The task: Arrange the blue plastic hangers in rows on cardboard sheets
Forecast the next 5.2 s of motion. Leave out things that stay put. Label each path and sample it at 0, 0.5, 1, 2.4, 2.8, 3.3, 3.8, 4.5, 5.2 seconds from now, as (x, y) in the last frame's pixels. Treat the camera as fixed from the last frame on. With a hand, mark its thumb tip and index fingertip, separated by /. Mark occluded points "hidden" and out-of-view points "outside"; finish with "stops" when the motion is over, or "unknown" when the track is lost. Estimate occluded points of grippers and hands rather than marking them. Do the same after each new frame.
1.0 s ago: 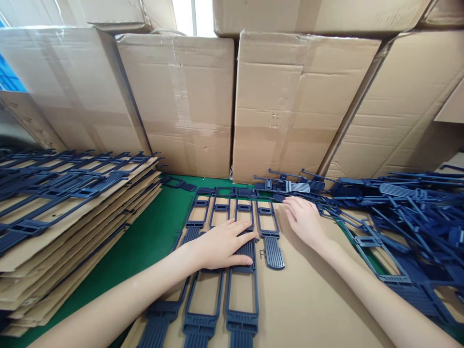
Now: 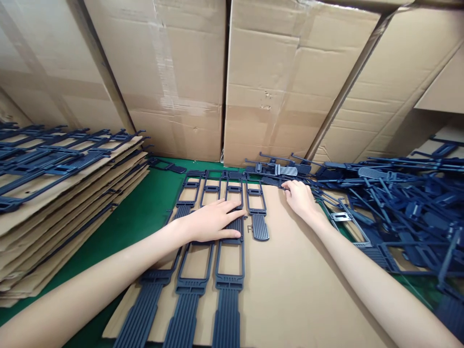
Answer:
blue plastic hanger with ribbed paddle: (293, 185) (293, 191) (302, 186) (276, 201) (269, 197) (255, 172) (264, 192) (278, 201) (271, 193)
left hand: (241, 236)/(247, 214) (241, 236)/(247, 213) (241, 236)/(247, 214) (241, 235)/(247, 213) (243, 211)/(240, 201) (231, 183)/(226, 194) (250, 207)/(245, 214) (255, 212)/(252, 222) (252, 200)/(246, 201)
right hand: (289, 190)/(283, 189) (281, 191)/(278, 188) (285, 185)/(280, 180) (265, 201)/(253, 197) (262, 201)/(250, 197) (275, 193)/(272, 189) (289, 174)/(284, 176) (282, 185)/(291, 174) (277, 186)/(288, 188)

